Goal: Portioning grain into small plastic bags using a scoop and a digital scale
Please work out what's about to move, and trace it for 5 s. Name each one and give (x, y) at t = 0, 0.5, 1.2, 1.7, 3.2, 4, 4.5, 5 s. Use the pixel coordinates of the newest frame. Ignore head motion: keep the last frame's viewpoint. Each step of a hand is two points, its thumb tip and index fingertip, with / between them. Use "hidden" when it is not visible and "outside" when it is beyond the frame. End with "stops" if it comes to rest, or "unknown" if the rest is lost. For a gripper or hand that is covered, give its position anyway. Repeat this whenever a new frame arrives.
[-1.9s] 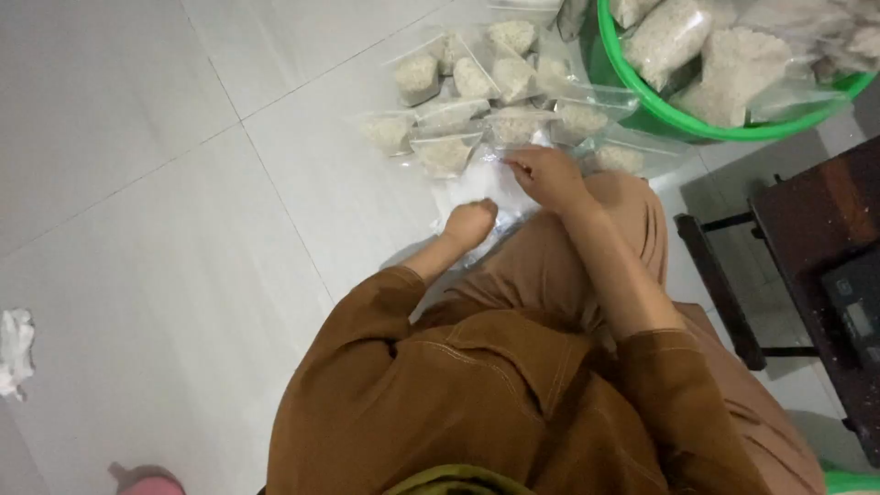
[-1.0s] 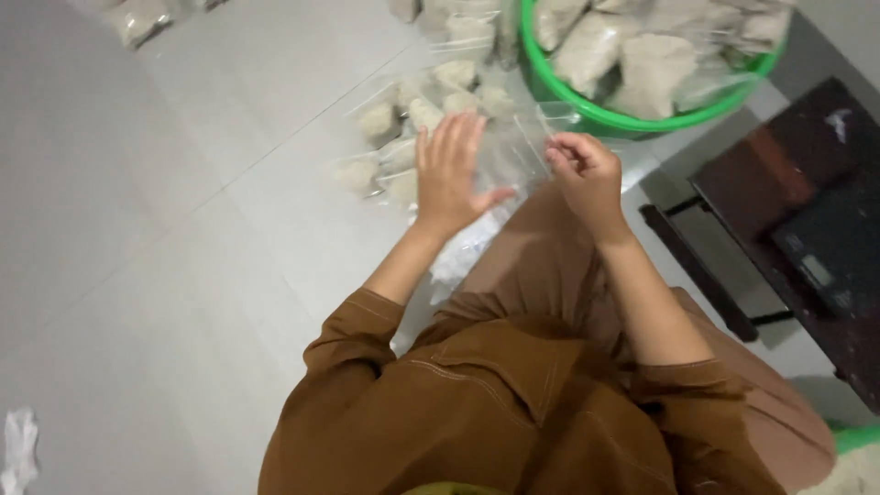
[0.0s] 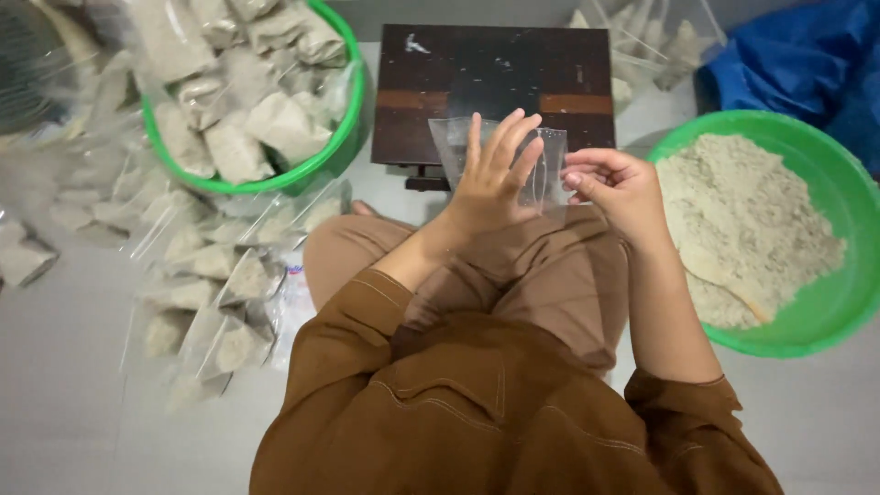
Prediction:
small clear zip bag: (520, 165) (582, 187) (765, 228) (758, 235) (778, 257) (770, 260) (767, 251) (767, 251)
cream scoop with wooden handle: (718, 278) (718, 278) (726, 292) (741, 291) outside (849, 264) (762, 302) (752, 299)
left hand: (561, 196)/(544, 139) (605, 218)/(603, 139) (754, 253)/(772, 198) (753, 267)/(760, 192) (771, 296)/(780, 221) (765, 292)/(771, 229) (766, 281)/(761, 218) (765, 281)/(761, 215)
right hand: (575, 178)/(576, 156) (620, 188)/(620, 177) (770, 320)/(764, 308) (780, 310)/(766, 300) outside outside/(879, 293) (794, 323)/(787, 328) (776, 312)/(763, 318)

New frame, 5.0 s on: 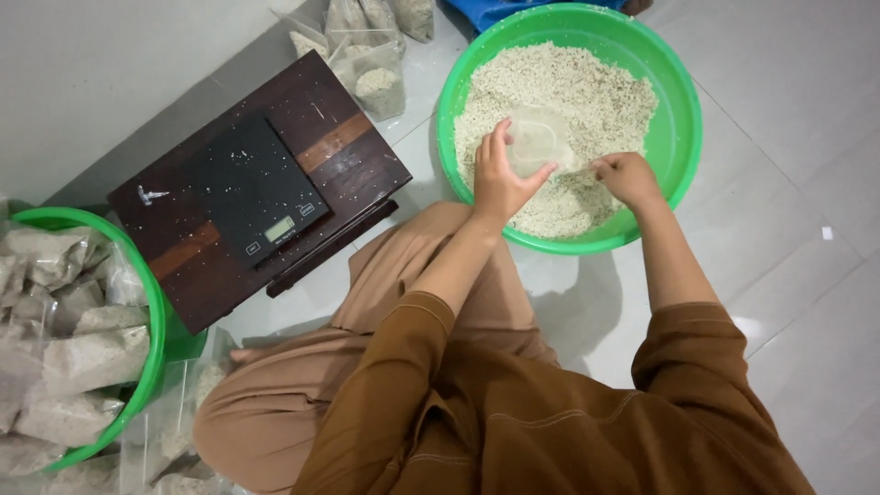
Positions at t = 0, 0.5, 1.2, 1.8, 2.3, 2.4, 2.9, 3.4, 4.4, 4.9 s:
cream scoop with wooden handle: (577, 168) (612, 102) (584, 122) (619, 116) (572, 170) (574, 162) (602, 110) (564, 122) (561, 182) (597, 118)
right hand: (597, 167)/(595, 177) (662, 123)/(654, 128) (630, 135)/(626, 139) (655, 122)/(649, 134) (590, 170)/(587, 181) (595, 167)/(592, 175) (655, 127)/(653, 131) (606, 135)/(607, 141) (578, 182)/(577, 186) (641, 142)/(638, 144)

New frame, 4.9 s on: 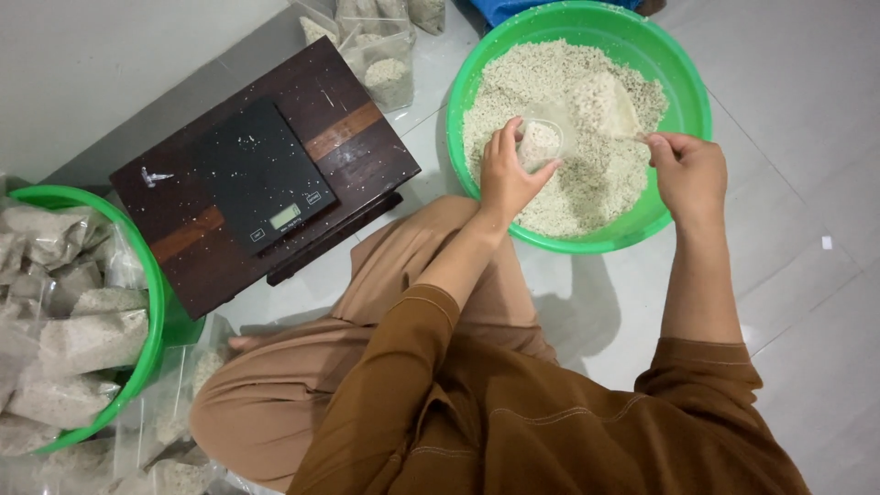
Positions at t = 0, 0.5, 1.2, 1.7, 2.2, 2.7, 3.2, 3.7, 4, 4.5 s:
small clear zip bag: (540, 142) (547, 143) (545, 136) (542, 135) (568, 97) (566, 110) (549, 134) (556, 146) (501, 134) (178, 129)
cream scoop with wooden handle: (615, 114) (577, 124) (571, 196) (562, 179) stops
left hand: (555, 162)/(520, 118) (559, 168)/(524, 118) (557, 166)/(520, 117) (554, 163)/(517, 115) (573, 191)/(515, 109) (556, 172)/(526, 128) (558, 166)/(532, 125) (532, 147)/(531, 132) (478, 130)/(480, 124) (129, 124)/(121, 111)
right hand: (655, 141)/(652, 143) (620, 150)/(619, 141) (592, 182)/(591, 175) (555, 148)/(562, 153) (604, 108)/(608, 112) (605, 121)/(611, 130) (573, 145)/(577, 150) (584, 129)/(590, 141) (541, 100)/(545, 99) (224, 44)/(220, 37)

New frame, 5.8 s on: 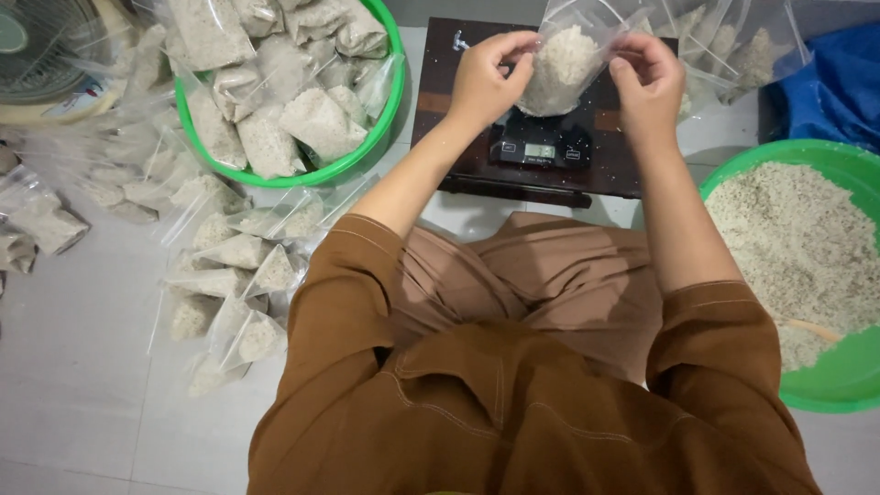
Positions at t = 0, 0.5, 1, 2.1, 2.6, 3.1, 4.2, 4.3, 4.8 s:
small clear zip bag: (564, 63) (566, 70) (563, 65) (678, 107) (825, 234) (817, 247) (813, 238) (809, 238) (842, 232)
cream scoop with wooden handle: (808, 330) (808, 330) (808, 330) (808, 330) (775, 323) (775, 310) (796, 298) (795, 298) (787, 305)
left hand: (528, 61)/(539, 40) (538, 61)/(544, 53) (534, 49)/(537, 24) (653, 142)/(668, 74) (757, 229)/(833, 189) (802, 215)/(848, 207) (803, 211)/(847, 202) (797, 209)/(844, 201) (779, 240)/(844, 187)
right hand: (618, 66)/(617, 46) (610, 68)/(610, 65) (609, 54)/(616, 33) (821, 246)/(820, 236) (826, 341)/(822, 338) (837, 340)/(831, 335) (838, 339)/(842, 332) (837, 339)/(840, 331) (834, 345)/(829, 336)

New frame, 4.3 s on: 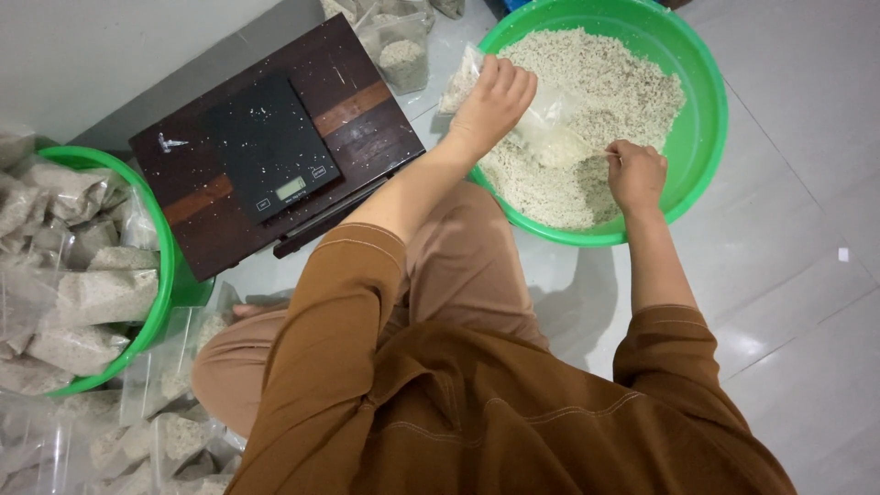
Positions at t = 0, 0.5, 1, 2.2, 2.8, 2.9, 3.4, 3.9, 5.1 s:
small clear zip bag: (523, 107) (531, 91) (539, 89) (524, 93) (442, 107) (394, 101) (172, 143) (180, 137) (165, 136)
cream scoop with wooden handle: (567, 150) (567, 158) (559, 166) stops
left hand: (499, 91)/(517, 64) (505, 125)/(499, 59) (540, 140)/(513, 75) (547, 167)/(499, 106) (408, 67)/(416, 48) (366, 74)/(366, 57) (129, 137)/(126, 123) (141, 148)/(136, 121) (194, 222)/(120, 198)
right hand: (613, 159)/(610, 152) (615, 164)/(608, 160) (542, 116)/(582, 80) (558, 72)/(571, 78) (487, 57)/(497, 61) (434, 49)/(445, 51) (218, 70)/(213, 63) (221, 101)/(204, 83) (287, 141)/(277, 110)

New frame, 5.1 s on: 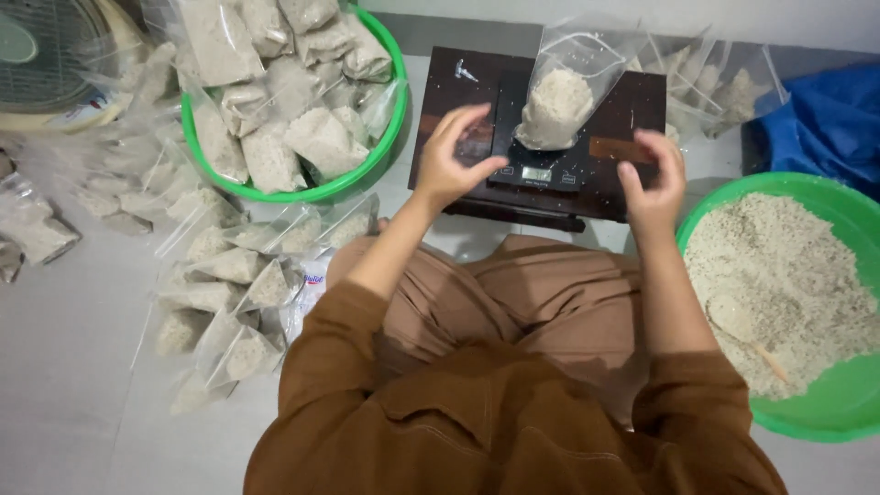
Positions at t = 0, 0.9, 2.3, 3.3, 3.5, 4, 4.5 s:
small clear zip bag: (561, 96) (568, 121) (245, 330) (175, 247) (162, 235) (195, 245) (210, 273)
left hand: (508, 162)/(487, 110) (577, 100)/(578, 87) (226, 333)/(226, 326) (136, 238)/(134, 226) (116, 212)/(113, 199) (168, 228)/(167, 218) (183, 279)/(198, 260)
right hand: (621, 161)/(638, 136) (600, 102)/(605, 99) (279, 283)/(297, 272) (205, 204)/(206, 204) (192, 194)/(198, 193) (225, 227)/(229, 226) (228, 252)/(225, 249)

